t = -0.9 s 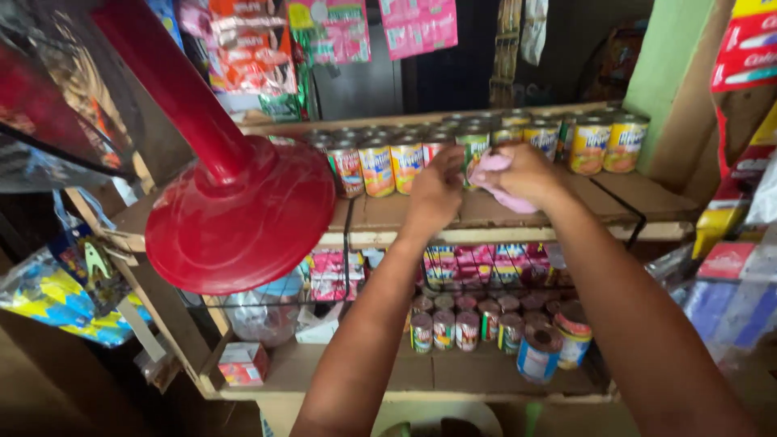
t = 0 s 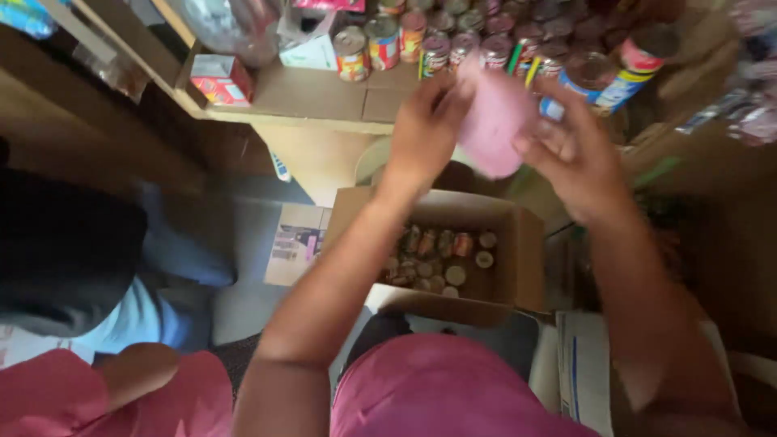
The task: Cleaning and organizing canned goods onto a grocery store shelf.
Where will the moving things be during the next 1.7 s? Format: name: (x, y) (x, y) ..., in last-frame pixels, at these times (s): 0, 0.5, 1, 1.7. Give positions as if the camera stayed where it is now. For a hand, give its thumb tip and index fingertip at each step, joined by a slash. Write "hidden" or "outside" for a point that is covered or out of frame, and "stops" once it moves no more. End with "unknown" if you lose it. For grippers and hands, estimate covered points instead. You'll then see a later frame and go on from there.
pink cleaning cloth: (493, 119) (467, 206) (456, 273) (450, 214)
left hand: (472, 98)/(472, 94) (432, 198)/(424, 179) (428, 274)/(408, 259) (442, 236)/(428, 218)
right hand: (524, 145)/(541, 89) (465, 201)/(457, 188) (450, 265)/(448, 265) (440, 216)/(442, 204)

